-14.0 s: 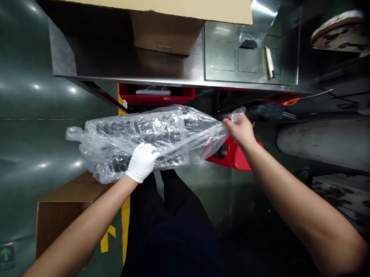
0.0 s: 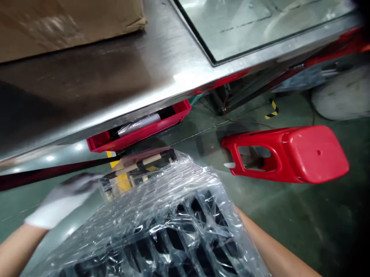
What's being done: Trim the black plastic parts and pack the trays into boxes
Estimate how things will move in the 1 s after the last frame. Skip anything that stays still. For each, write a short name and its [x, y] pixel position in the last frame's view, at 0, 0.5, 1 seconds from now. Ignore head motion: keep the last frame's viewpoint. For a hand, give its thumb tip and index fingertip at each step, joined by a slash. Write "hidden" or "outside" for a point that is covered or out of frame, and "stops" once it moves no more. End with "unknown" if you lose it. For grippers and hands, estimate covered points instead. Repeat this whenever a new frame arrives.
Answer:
large clear plastic bag: hidden [173, 217] [183, 210]
left hand: [98, 181]/[104, 176] [159, 152]/[157, 152] [179, 158]/[176, 161]

